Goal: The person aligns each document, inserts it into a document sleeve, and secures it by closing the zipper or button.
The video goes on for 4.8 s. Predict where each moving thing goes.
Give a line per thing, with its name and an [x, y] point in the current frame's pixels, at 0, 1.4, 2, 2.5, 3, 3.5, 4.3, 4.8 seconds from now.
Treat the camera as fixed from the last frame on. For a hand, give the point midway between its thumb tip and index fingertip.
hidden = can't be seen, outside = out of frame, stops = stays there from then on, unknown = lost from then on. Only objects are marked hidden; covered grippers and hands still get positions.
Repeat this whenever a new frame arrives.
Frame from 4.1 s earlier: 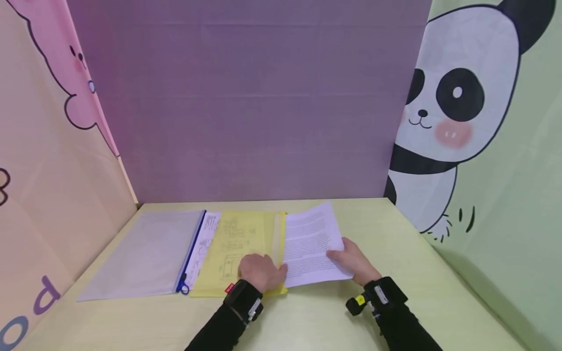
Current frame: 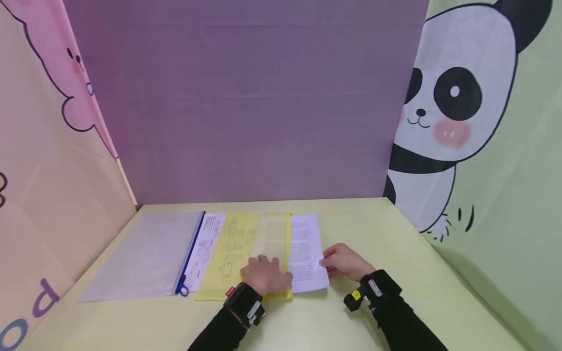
white printed text document: [288, 253] [279, 253] [278, 254] [275, 254] [266, 255] [259, 255] [253, 255] [251, 254]
right hand: [321, 262] [311, 257] [311, 257] [307, 255] [298, 256] [293, 258] [290, 260] [289, 262]

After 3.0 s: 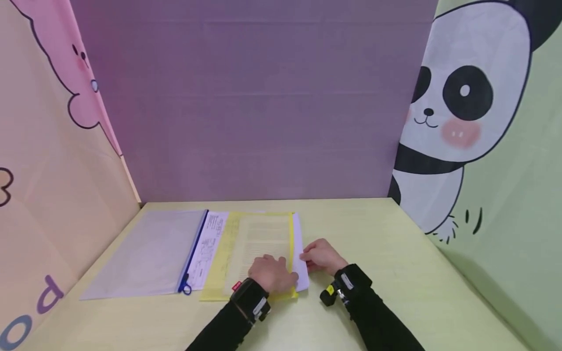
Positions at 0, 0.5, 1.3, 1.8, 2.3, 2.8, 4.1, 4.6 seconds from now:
yellow zipper document sleeve: [252, 254] [252, 255] [252, 255] [253, 254] [253, 254] [261, 255] [277, 253] [275, 253]
white printed text document: [269, 254] [262, 255] [256, 255] [254, 254] [253, 254] [260, 254] [276, 252] [274, 252]
left hand: [290, 269] [290, 269] [291, 266] [291, 264] [292, 266] [292, 283] [288, 287] [287, 287]
right hand: [301, 257] [296, 258] [294, 260] [292, 262] [292, 262] [319, 244] [344, 234] [338, 237]

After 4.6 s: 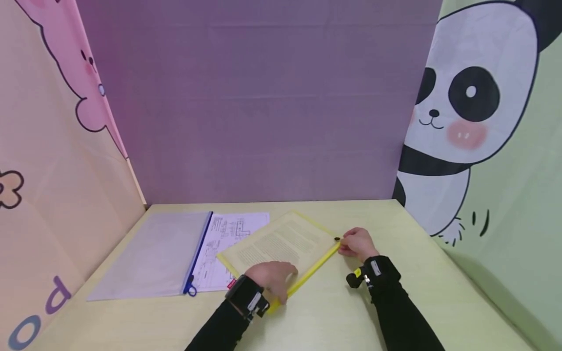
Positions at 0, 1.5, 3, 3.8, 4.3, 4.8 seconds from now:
right hand: [342, 239] [354, 245] [347, 243] [344, 249] [339, 254] [339, 256]

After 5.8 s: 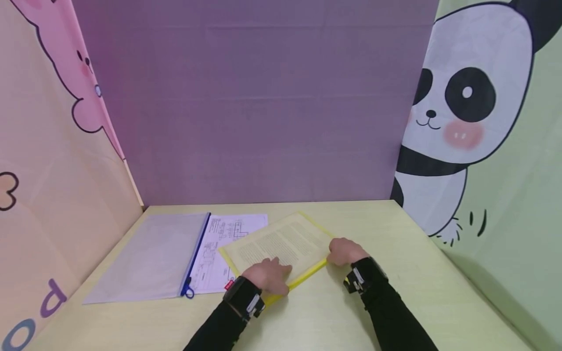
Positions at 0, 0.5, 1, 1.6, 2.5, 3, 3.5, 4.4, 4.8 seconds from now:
right hand: [335, 258] [331, 261] [326, 263] [322, 264] [318, 267] [312, 270] [310, 271] [307, 275] [304, 277]

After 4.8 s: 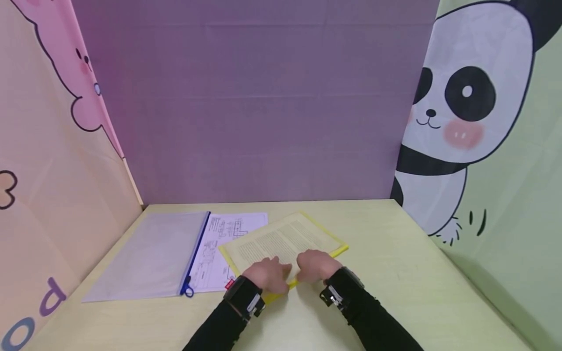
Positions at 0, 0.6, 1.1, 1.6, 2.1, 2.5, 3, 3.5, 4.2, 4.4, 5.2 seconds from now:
yellow zipper document sleeve: [283, 253] [283, 254] [283, 253] [279, 253] [276, 251] [269, 252] stops
white printed text document: [282, 253] [282, 253] [282, 252] [277, 252] [274, 251] [267, 252] stops
left hand: [292, 278] [291, 278] [291, 278] [300, 279] [301, 286] [302, 280] stops
right hand: [303, 276] [299, 281] [298, 281] [314, 267] [320, 257] [311, 254] [311, 257] [312, 260] [311, 257] [310, 257] [313, 262]

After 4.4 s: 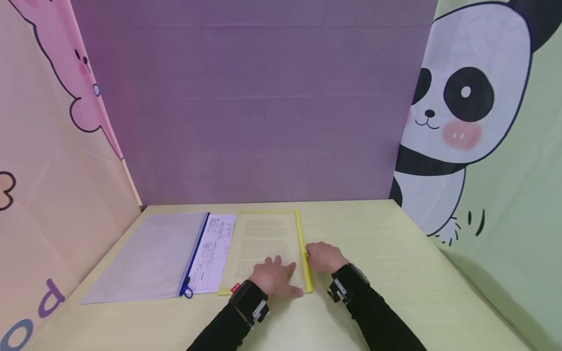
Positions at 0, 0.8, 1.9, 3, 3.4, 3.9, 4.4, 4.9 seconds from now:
right hand: [309, 258] [312, 263] [314, 265] [315, 273] [315, 278] stops

